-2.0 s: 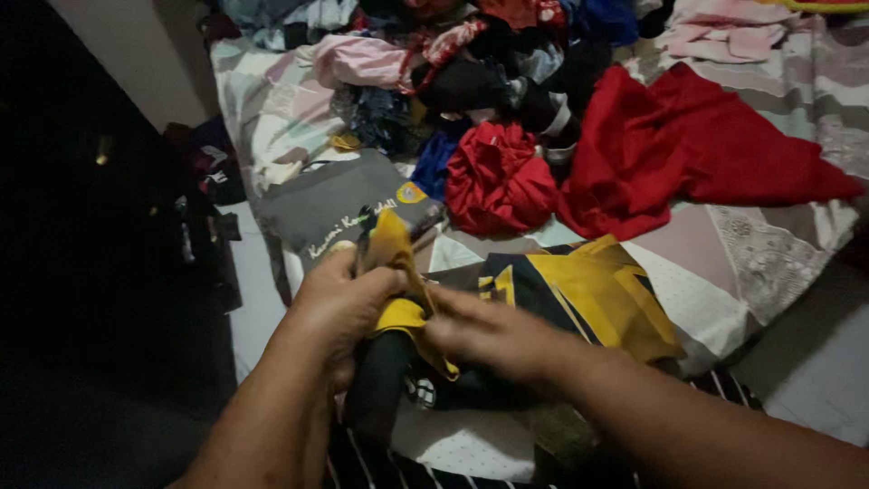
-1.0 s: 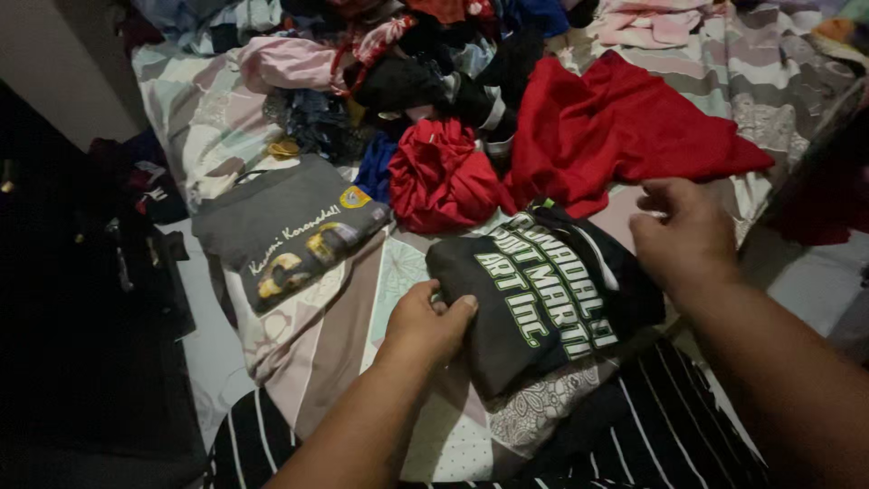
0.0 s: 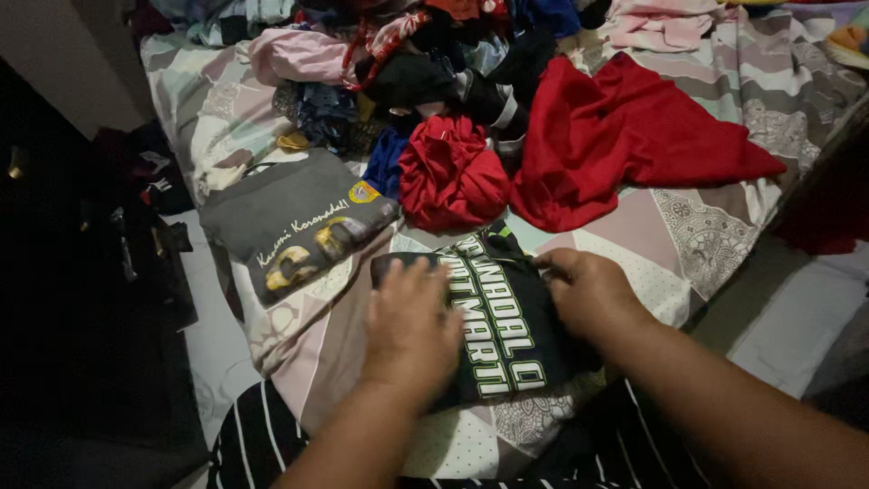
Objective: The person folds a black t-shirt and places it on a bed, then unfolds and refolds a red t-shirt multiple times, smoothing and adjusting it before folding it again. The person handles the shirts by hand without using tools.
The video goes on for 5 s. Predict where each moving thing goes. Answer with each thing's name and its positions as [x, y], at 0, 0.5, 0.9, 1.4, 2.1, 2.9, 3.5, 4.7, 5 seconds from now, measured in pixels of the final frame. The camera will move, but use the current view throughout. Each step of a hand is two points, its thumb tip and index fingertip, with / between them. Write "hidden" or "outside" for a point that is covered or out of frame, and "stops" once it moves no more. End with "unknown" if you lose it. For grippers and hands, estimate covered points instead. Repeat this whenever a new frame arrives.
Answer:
black t-shirt with green and white lettering: [492, 319] [489, 317] [496, 313] [485, 317] [495, 322] [466, 328] [405, 290] [309, 203] [303, 203]
left hand: [461, 317]/[444, 264] [487, 351]/[462, 284] [486, 352]/[464, 285] [484, 355]/[460, 285] [417, 308]/[415, 310] [414, 298]/[446, 311] [362, 312]/[384, 293] [286, 214]/[280, 209] [279, 216]/[268, 200]
right hand: [547, 281]/[535, 265] [508, 264]/[510, 248] [567, 234]/[572, 238] [521, 275]/[524, 249] [606, 272]/[604, 270] [535, 315]/[547, 320] [461, 278]/[449, 274] [368, 200]/[378, 178] [370, 197]/[368, 168]

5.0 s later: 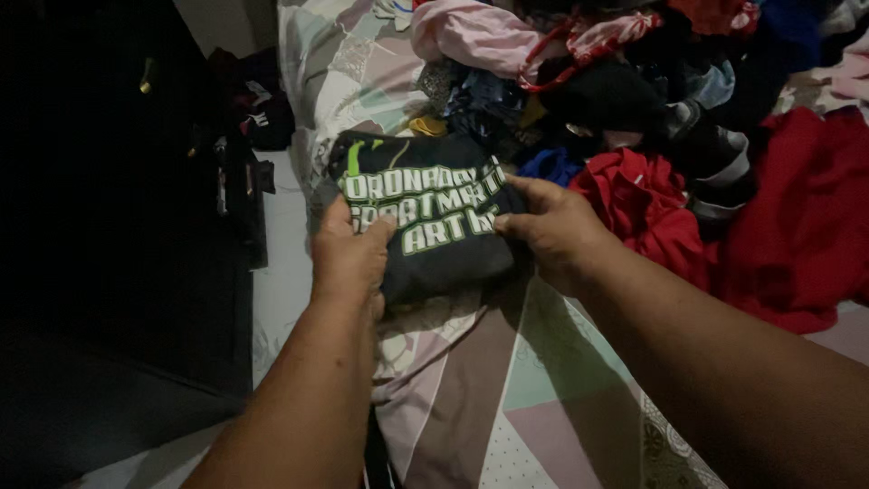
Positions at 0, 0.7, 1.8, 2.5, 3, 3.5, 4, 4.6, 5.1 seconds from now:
black t-shirt with green and white lettering: [426, 217] [439, 301] stops
red t-shirt with white print: [644, 215] [644, 215] [642, 404] [709, 480] outside [569, 414] [595, 434] [584, 413] [576, 414]
left hand: [391, 222]/[380, 198] [453, 354]/[415, 279] [507, 394]/[508, 396] outside/[640, 471] [537, 285]/[605, 297] [554, 452]/[504, 373] outside/[550, 483] [509, 476]/[496, 383] [454, 415]/[462, 395]
right hand: [500, 224]/[500, 184] [606, 269]/[611, 234] outside outside outside [653, 448]/[661, 405] [743, 410]/[729, 390] [668, 451]/[672, 388] [773, 407]/[740, 356]

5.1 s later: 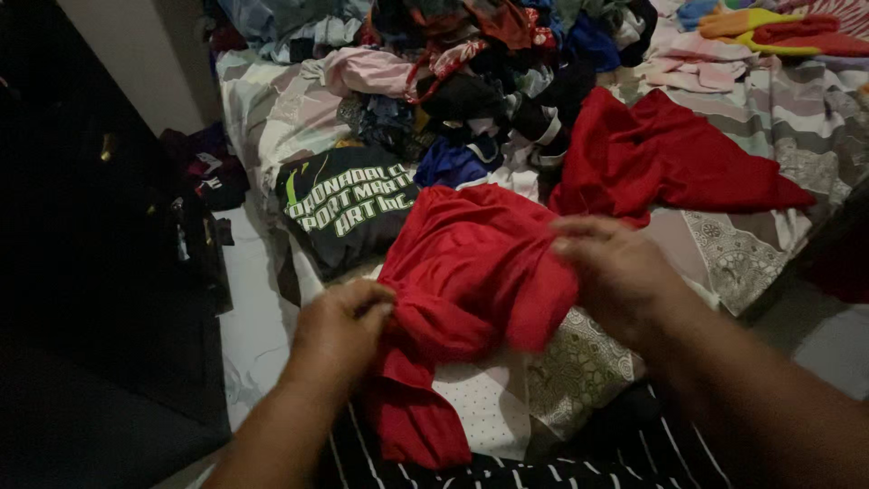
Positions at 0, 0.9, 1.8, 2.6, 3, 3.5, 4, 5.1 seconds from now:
red t-shirt with white print: [464, 288] [479, 319] [481, 284] [483, 292] [480, 292] [480, 294] [482, 309] [497, 313]
left hand: [388, 308]/[393, 297] [414, 272]/[408, 253] [469, 259]/[477, 259] [470, 285]/[470, 266] [451, 266]/[461, 293] [458, 263]/[478, 283] [411, 254]/[433, 273] [436, 307]/[435, 313]
right hand: [563, 246]/[554, 230] [525, 276]/[519, 287] [517, 241]/[492, 202] [516, 255]/[502, 255] [536, 228]/[519, 249] [527, 264]/[518, 242] [538, 240]/[519, 258] [600, 209]/[584, 228]

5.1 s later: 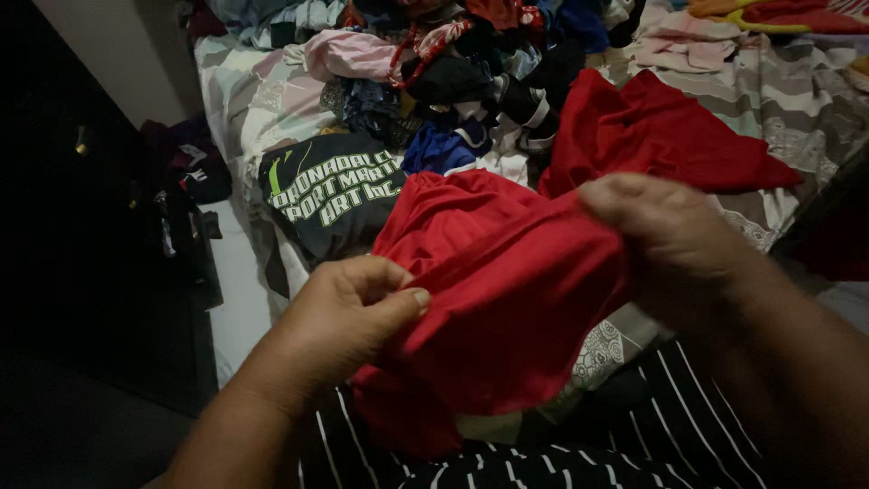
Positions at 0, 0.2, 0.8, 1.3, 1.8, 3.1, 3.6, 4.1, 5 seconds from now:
red t-shirt with white print: [489, 302] [518, 298] [500, 331] [525, 274] [514, 299] [495, 313] [503, 291] [499, 293] [512, 296]
left hand: [425, 296]/[425, 303] [380, 292]/[381, 296] [476, 289]/[480, 265] [337, 257]/[334, 250] [377, 229]/[428, 230] [426, 226]/[443, 221] [384, 263]/[390, 249] [449, 251]/[432, 197] [434, 283]/[436, 257]
right hand: [595, 191]/[577, 211] [700, 128]/[674, 151] [509, 256]/[492, 261] [719, 133]/[695, 150] [659, 227]/[645, 215] [520, 286]/[499, 265] [551, 222]/[522, 184] [557, 220]/[530, 200] [529, 219]/[511, 191]

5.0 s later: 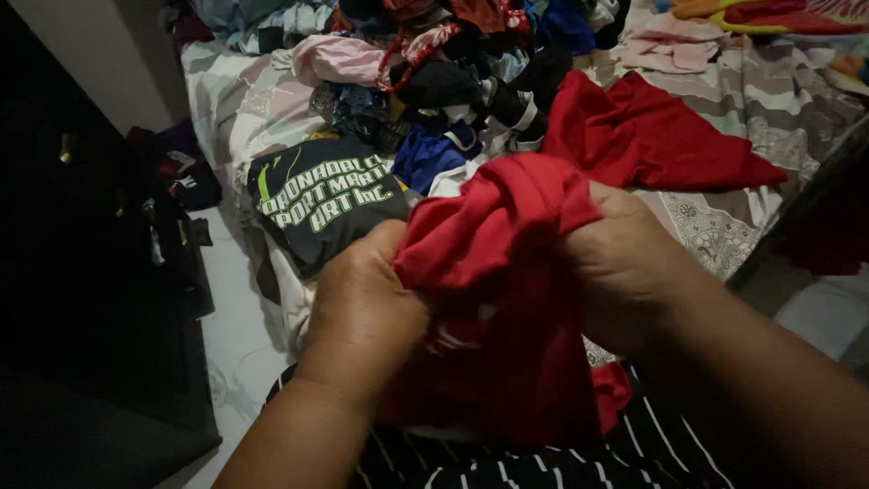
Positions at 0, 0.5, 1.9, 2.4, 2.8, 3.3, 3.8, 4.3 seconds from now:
red t-shirt with white print: [500, 299] [515, 277] [480, 298] [470, 299] [477, 294] [471, 339] [469, 331] [464, 336]
left hand: [423, 287]/[425, 261] [396, 256]/[408, 256] [349, 179]/[437, 177] [426, 205]/[477, 217] [295, 262]/[316, 252] [371, 308]/[390, 313] [316, 277]/[331, 282] [358, 307]/[380, 313]
right hand: [515, 223]/[497, 196] [619, 194]/[572, 182] [568, 190]/[554, 203] [511, 288]/[487, 296] [669, 132]/[647, 133] [578, 269]/[606, 225] [630, 250]/[621, 254] [592, 267]/[595, 246]

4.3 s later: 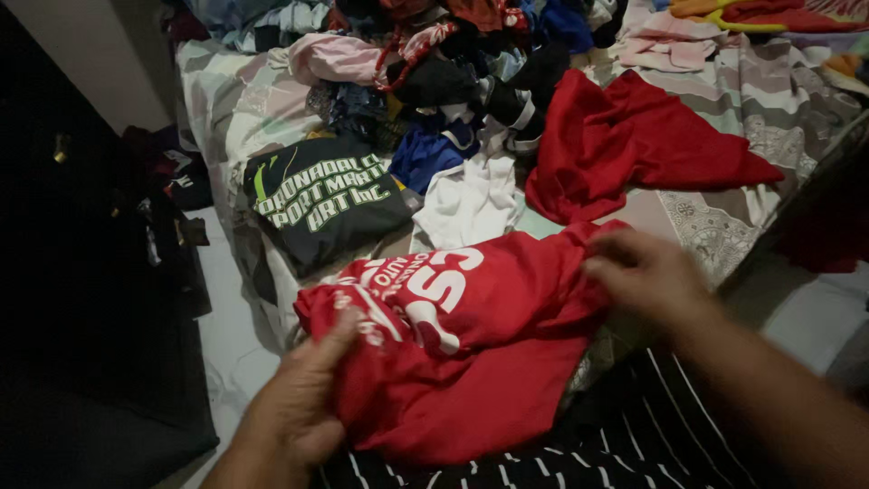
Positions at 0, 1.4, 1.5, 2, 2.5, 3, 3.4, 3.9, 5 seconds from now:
red t-shirt with white print: [462, 340] [489, 325] [483, 339] [452, 336] [449, 329] [467, 322] [490, 334] [488, 362] [441, 347]
left hand: [354, 312]/[377, 317] [391, 277]/[432, 278] [372, 260]/[426, 259] [335, 220]/[428, 223] [349, 221]/[434, 224] [347, 256]/[356, 273] [441, 263]/[450, 258] [502, 298]/[484, 287] [345, 316]/[278, 277]
right hand: [590, 270]/[593, 248] [580, 167]/[573, 156] [560, 199]/[550, 187] [488, 279]/[491, 258] [461, 348]/[431, 317] [595, 166]/[584, 188] [538, 195]/[521, 196] [482, 245]/[453, 227] [550, 330]/[561, 259]

